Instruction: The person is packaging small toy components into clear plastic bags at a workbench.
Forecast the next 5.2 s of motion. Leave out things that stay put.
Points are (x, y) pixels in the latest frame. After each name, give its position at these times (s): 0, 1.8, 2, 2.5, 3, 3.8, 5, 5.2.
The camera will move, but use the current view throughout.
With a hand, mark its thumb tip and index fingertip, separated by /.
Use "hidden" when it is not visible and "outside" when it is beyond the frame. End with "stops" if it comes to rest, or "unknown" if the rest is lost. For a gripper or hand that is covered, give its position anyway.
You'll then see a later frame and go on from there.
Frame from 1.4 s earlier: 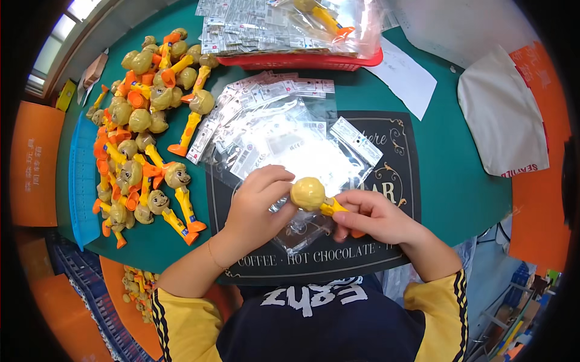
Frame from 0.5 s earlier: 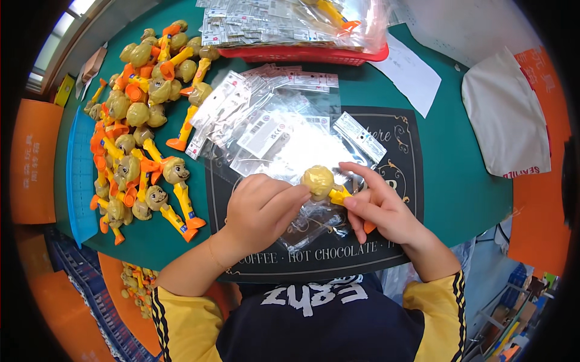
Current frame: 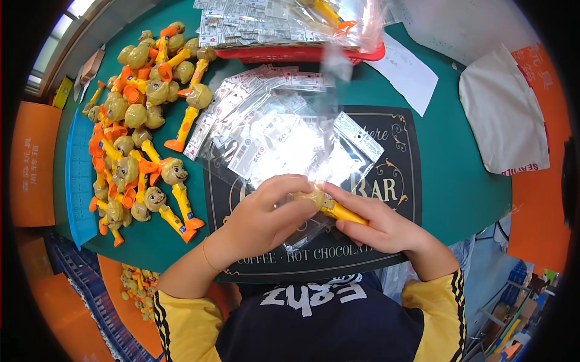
yellow toy figure with orange feet: (328, 205) (298, 175) (296, 166) (263, 174) (314, 149) (317, 140) (321, 166) (321, 182)
clear plastic bag with barcode label: (324, 131) (280, 153) (277, 149) (251, 173) (309, 143) (311, 135) (309, 151) (305, 165)
left hand: (304, 216)/(314, 210) (317, 226)/(309, 225) (319, 226)/(311, 225) (319, 232)/(312, 233) (309, 241)/(296, 235) (298, 206)/(309, 198) (302, 197)/(309, 160) (306, 184)/(308, 143)
right hand: (341, 224)/(323, 175) (337, 216)/(334, 200) (336, 208)/(339, 185) (318, 196)/(318, 194) (331, 200)/(330, 195) (344, 212)/(347, 185) (337, 203)/(353, 183) (342, 211)/(355, 192)

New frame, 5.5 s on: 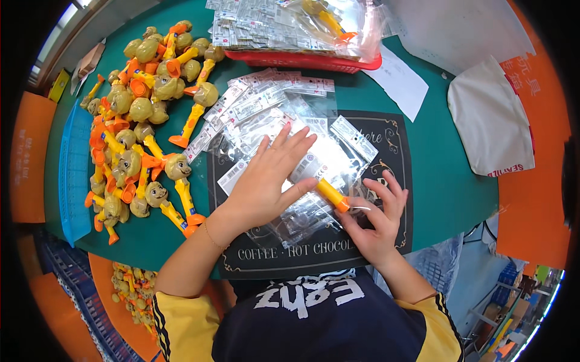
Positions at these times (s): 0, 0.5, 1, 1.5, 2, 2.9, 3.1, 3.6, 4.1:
yellow toy figure with orange feet: (323, 186) (324, 179) (314, 167) (316, 173) (314, 171) (315, 168) (316, 168) stops
clear plastic bag with barcode label: (306, 167) (310, 159) (306, 157) (311, 161) (310, 160) (311, 159) (311, 159) (315, 158) (316, 158)
left hand: (315, 184)/(316, 144) (329, 194)/(337, 157) (324, 227)/(350, 200) (322, 227)/(348, 212) (321, 232)/(329, 228) (319, 236)/(323, 231) stops
right hand: (342, 214)/(349, 203) (337, 208)/(347, 187) (336, 208)/(342, 191) (366, 217)/(367, 208) (352, 232)/(351, 224) (342, 234)/(339, 228) (343, 232)/(340, 229) (356, 238)/(352, 227) (370, 249)/(370, 244)

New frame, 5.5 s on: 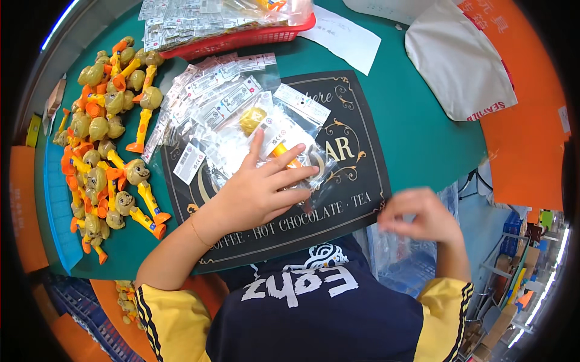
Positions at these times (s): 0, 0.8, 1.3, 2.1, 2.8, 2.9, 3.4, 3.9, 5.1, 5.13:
yellow toy figure with orange feet: (274, 144) (271, 149) (277, 151) (277, 162) (275, 166) (276, 167) (272, 172) (275, 173) (271, 181) (271, 181)
clear plastic bag with barcode label: (268, 135) (265, 140) (272, 142) (272, 155) (270, 159) (271, 161) (267, 164) (271, 163) (267, 173) (267, 172)
left hand: (291, 201)/(300, 195) (276, 220)/(279, 214) (267, 222)/(273, 216) (261, 226)/(264, 225) (261, 235)/(273, 222) (260, 235)/(271, 226) (257, 212)/(253, 203) (267, 240)/(281, 233) (259, 232)/(264, 234) (259, 233)/(264, 234)
right hand: (383, 227)/(382, 221) (328, 195)/(308, 194) (324, 202)/(308, 199) (329, 201)/(314, 196) (323, 213)/(310, 207) (322, 216)/(308, 211) (319, 222)/(304, 217) (314, 225)/(304, 217) (310, 210)/(299, 215) (311, 210)/(299, 215)

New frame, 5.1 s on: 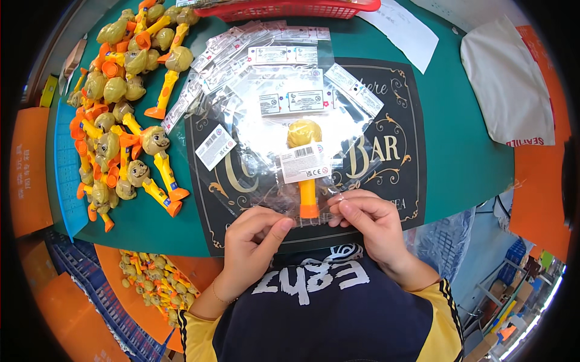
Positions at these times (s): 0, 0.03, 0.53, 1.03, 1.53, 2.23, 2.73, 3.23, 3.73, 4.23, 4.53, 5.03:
yellow toy figure with orange feet: (306, 168) (306, 168) (305, 173) (306, 173) (305, 171) (308, 175) (312, 179) (315, 177) (366, 167) (456, 155) stops
clear plastic bag with barcode label: (303, 158) (303, 158) (301, 163) (303, 163) (302, 161) (304, 165) (310, 169) (309, 165) (361, 152) (458, 146) stops
left hand: (285, 223)/(289, 224) (284, 223)/(289, 224) (284, 225)/(280, 225) (285, 205)/(265, 184) (279, 218)/(263, 197) (290, 223)/(283, 199) (288, 224)/(282, 215) (296, 226)/(293, 213) (280, 211)/(277, 189) (294, 215)/(291, 190) (294, 213)/(300, 192) (299, 210)/(299, 176)
right hand: (343, 207)/(331, 210) (344, 206)/(331, 209) (342, 211)/(333, 211) (343, 213)/(335, 210) (344, 211)/(335, 210) (344, 209)/(350, 212) (346, 207)/(357, 211) (354, 207)/(369, 180) (363, 192)/(380, 159) (391, 169)/(393, 151) (282, 186)/(265, 169) (197, 198)/(187, 181)

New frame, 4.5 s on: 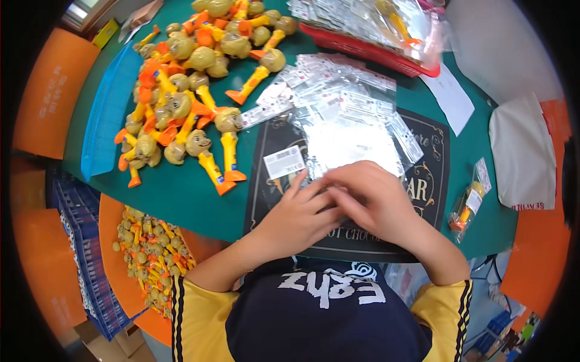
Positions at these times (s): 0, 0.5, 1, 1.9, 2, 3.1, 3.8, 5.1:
yellow toy figure with orange feet: (229, 145) (231, 144) (328, 109) (384, 231) (382, 232) (382, 205) (390, 196) (376, 169)
clear plastic bag with barcode label: hidden hidden hidden (350, 151) (350, 151) (368, 132) (378, 146) (372, 151)
left hand: (329, 225)/(342, 208) (335, 224)/(343, 195) (337, 222)/(348, 198) (347, 203)/(352, 195) (347, 203)/(352, 196) (350, 201)/(363, 197) (347, 186)/(346, 183) (333, 203)/(330, 199)
right hand: (337, 195)/(330, 177) (244, 187)/(238, 168) (362, 135)/(345, 117) (397, 247)/(400, 230) (392, 248)/(396, 231) (377, 227)/(382, 187) (379, 220)/(386, 180) (354, 201)/(364, 184)

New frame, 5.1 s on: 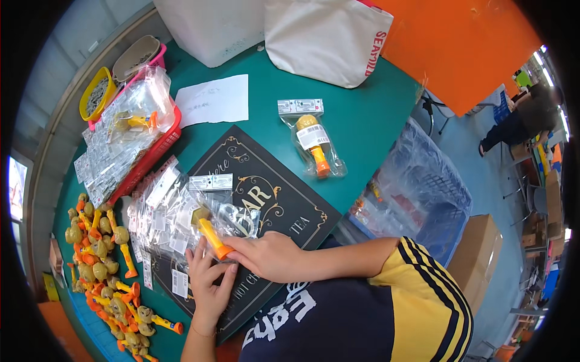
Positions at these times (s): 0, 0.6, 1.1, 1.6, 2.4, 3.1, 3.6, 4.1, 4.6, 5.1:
yellow toy figure with orange feet: (210, 233) (209, 235) (209, 234) (209, 234) (209, 234) (209, 234) (206, 224) (202, 230) (204, 238) (200, 244)
clear plastic bag with barcode label: (210, 215) (205, 220) (195, 223) (194, 225) (203, 220) (202, 218) (199, 218) (191, 229) (192, 241) (188, 243)
left hand: (233, 269)/(231, 268) (236, 275)/(235, 274) (237, 274)/(237, 272) (241, 275)/(238, 270) (258, 273)/(254, 269) (258, 270)/(255, 266) (258, 270)/(256, 266) (255, 269)/(251, 266) (257, 274)/(253, 270) (226, 276)/(211, 269)
right hand: (234, 258)/(227, 241) (241, 253)/(229, 237) (322, 183)/(330, 166) (324, 186)/(333, 168) (251, 251)/(243, 237) (243, 251)/(243, 231) (236, 237)/(239, 228) (248, 247)/(244, 237) (236, 234)/(234, 229) (242, 247)/(251, 242)

